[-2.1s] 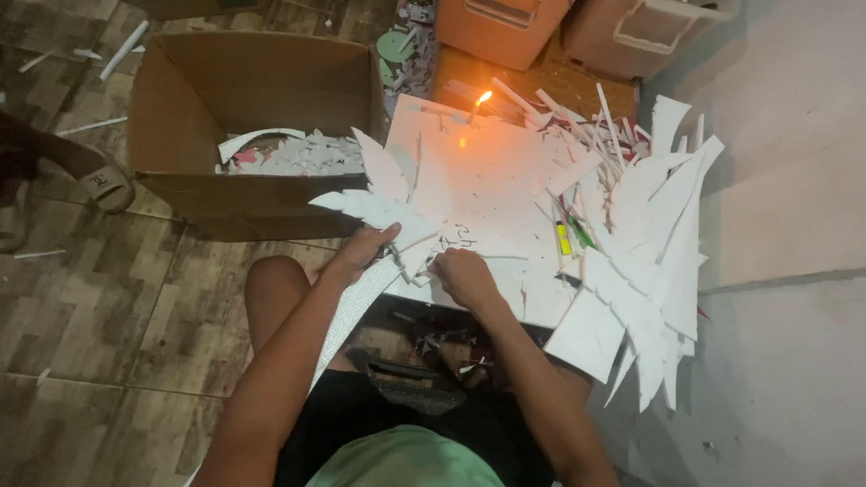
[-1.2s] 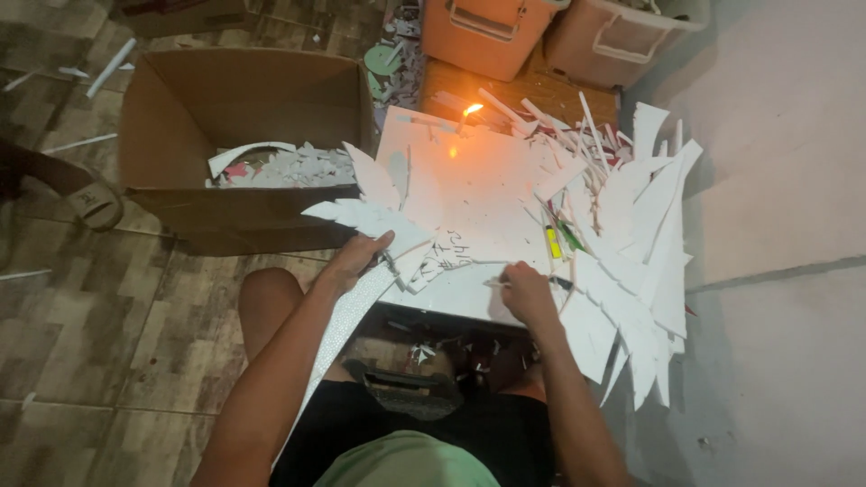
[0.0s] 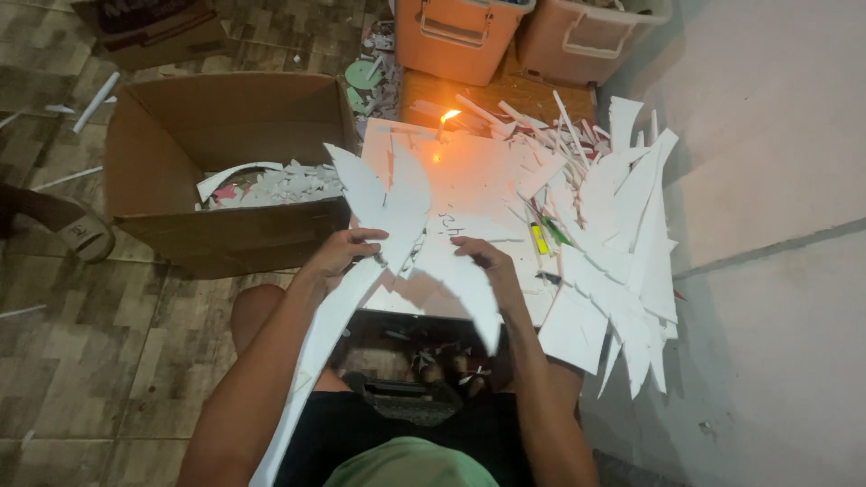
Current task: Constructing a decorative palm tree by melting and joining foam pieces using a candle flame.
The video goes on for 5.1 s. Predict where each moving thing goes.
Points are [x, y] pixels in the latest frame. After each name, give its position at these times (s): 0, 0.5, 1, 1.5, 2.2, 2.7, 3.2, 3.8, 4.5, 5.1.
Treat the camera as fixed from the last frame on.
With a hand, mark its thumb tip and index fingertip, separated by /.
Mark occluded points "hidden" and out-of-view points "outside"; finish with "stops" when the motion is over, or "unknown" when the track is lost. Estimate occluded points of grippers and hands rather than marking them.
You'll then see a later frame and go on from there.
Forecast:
serrated white foam leaf: [463, 281] [445, 283] [439, 286] [437, 287] [436, 287] [439, 287] [440, 290] [432, 288] [424, 290] [431, 283]
thin glue stick: [529, 294] [529, 294] [529, 294] [529, 294] [529, 294] [529, 294] [529, 294] [529, 294] [529, 294] [489, 281]
left hand: [381, 250]/[385, 235] [382, 249]/[386, 234] [381, 247]/[385, 232] [384, 250]/[388, 231] [384, 248]/[388, 230] [382, 249]/[375, 230] [391, 251]/[380, 245] [391, 260]/[380, 255] [375, 251]/[369, 235] [408, 291]/[402, 266]
right hand: [456, 267]/[458, 255] [452, 265]/[442, 258] [454, 275]/[439, 261] [431, 266]/[444, 253] [430, 267]/[442, 253] [433, 252]/[439, 257] [428, 261]/[430, 263] [437, 254]/[450, 262] [406, 268]/[406, 265] [503, 297]/[500, 294]

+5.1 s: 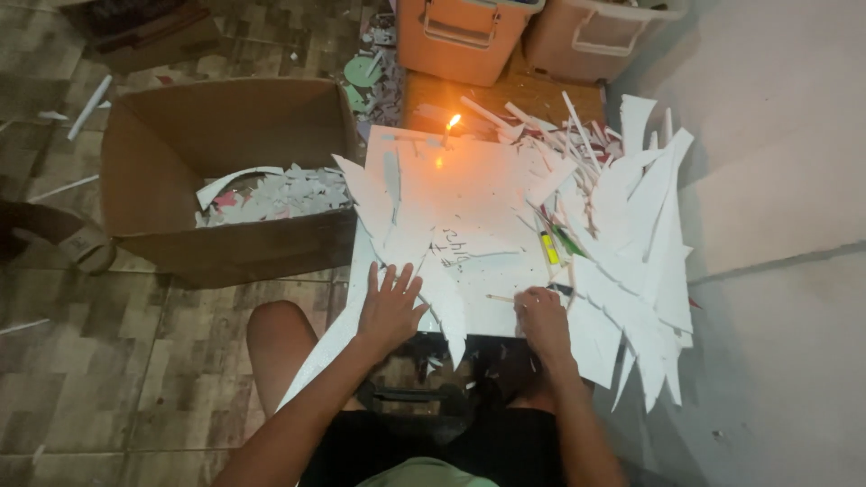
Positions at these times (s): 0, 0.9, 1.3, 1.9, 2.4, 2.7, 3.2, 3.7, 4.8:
thin glue stick: [511, 299] [479, 135] [477, 135] [474, 132] [474, 134] [475, 133] [475, 140] [460, 248] [424, 264]
right hand: [520, 309]/[517, 305] [488, 139]/[489, 142] [487, 138]/[487, 148] [483, 144]/[483, 143] [482, 138]/[485, 146] [487, 136]/[486, 151] [488, 151]/[493, 143] [467, 238]/[467, 232] [432, 255]/[438, 256]

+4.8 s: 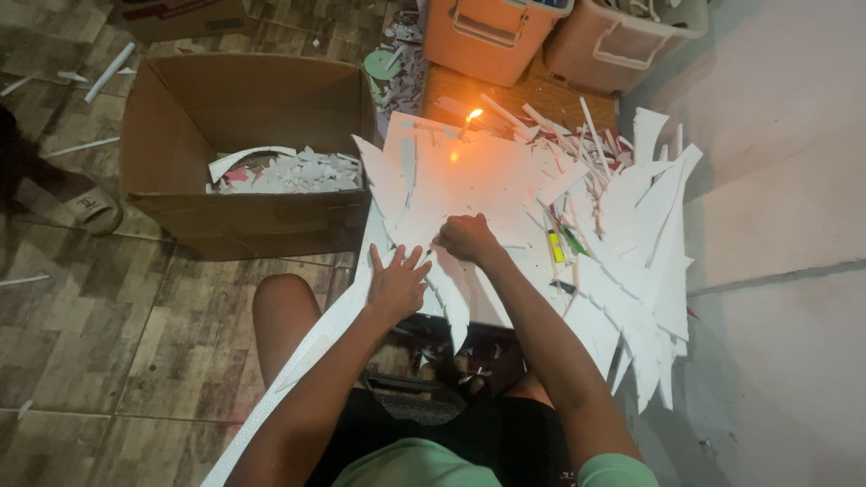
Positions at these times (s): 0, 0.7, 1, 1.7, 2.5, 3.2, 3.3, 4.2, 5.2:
thin glue stick: [433, 246] [434, 244] [442, 242] [463, 216] [480, 131] [479, 131] [479, 131] [459, 201] [430, 250]
left hand: [421, 286]/[427, 266] [420, 286]/[426, 266] [421, 286]/[427, 268] [423, 284]/[428, 266] [436, 303]/[436, 263] stops
right hand: [439, 241]/[444, 243] [444, 246]/[448, 245] [451, 250]/[449, 250] [472, 208]/[475, 207] [487, 135]/[488, 137] [490, 134]/[490, 140] [490, 135]/[488, 144] [469, 196]/[466, 197] [434, 242]/[445, 250]

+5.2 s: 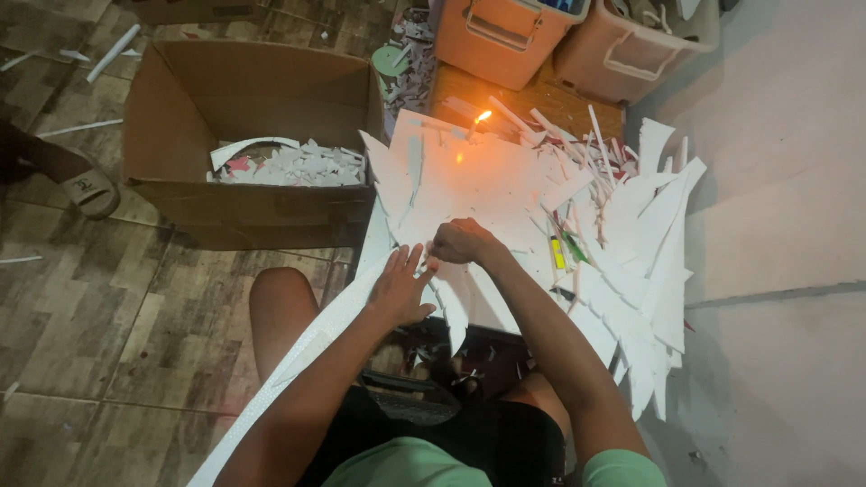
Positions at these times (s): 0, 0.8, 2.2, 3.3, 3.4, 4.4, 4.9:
thin glue stick: [430, 254] [435, 248] [488, 134] [491, 134] [492, 140] [429, 247] [439, 242]
right hand: [434, 246]/[445, 255] [448, 245]/[447, 245] [500, 132]/[501, 143] [507, 132]/[506, 143] [496, 138]/[501, 142] [435, 243]/[444, 246] [446, 238]/[449, 242]

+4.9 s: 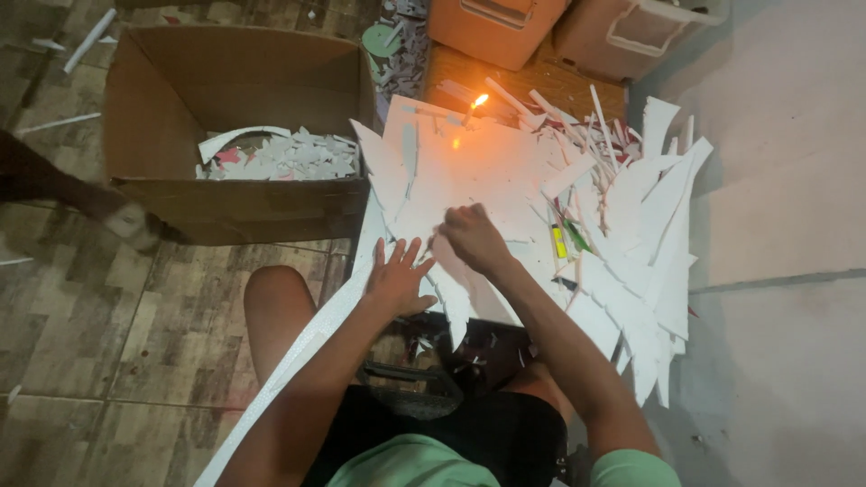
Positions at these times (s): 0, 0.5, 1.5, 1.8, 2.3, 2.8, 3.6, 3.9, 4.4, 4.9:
thin glue stick: [436, 235] [446, 230] [441, 230] [471, 229] [444, 220] [459, 242] [441, 244] stops
left hand: [434, 298]/[429, 261] [432, 299]/[428, 262] [433, 299]/[429, 262] [432, 299]/[429, 262] [425, 296]/[427, 259] [413, 248]/[415, 229] [401, 270]/[411, 251] [401, 259]/[420, 244] [400, 266]/[416, 253] [406, 262]/[416, 249]
right hand: [444, 231]/[446, 235] [457, 232]/[454, 230] [452, 234]/[450, 236] [480, 228]/[479, 225] [442, 220]/[450, 230] [468, 246]/[463, 254] [445, 253]/[445, 242] stops

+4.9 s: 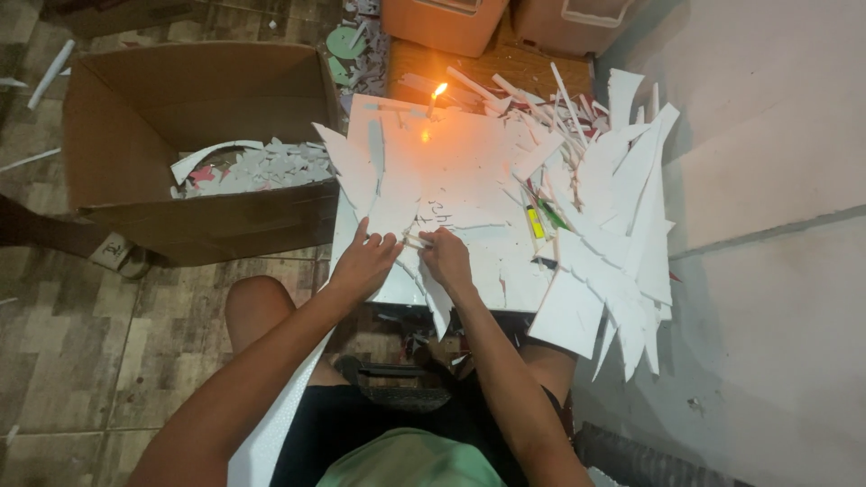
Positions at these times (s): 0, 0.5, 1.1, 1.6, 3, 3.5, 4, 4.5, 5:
thin glue stick: [415, 242] [421, 234] [473, 174] [454, 109] [451, 106] [419, 218] [401, 244] [401, 242] [424, 201]
left hand: [384, 260]/[394, 247] [368, 237]/[359, 246] [369, 243]/[364, 245] [384, 284]/[394, 258] [384, 294]/[398, 267] [384, 289]/[397, 260] [380, 288]/[397, 262] stops
right hand: [426, 253]/[420, 236] [433, 244]/[426, 232] [477, 183]/[479, 183] [463, 113]/[466, 116] [464, 109]/[467, 116] [429, 210]/[429, 211] [402, 236]/[417, 239] [405, 242]/[408, 236] [430, 202]/[430, 195]

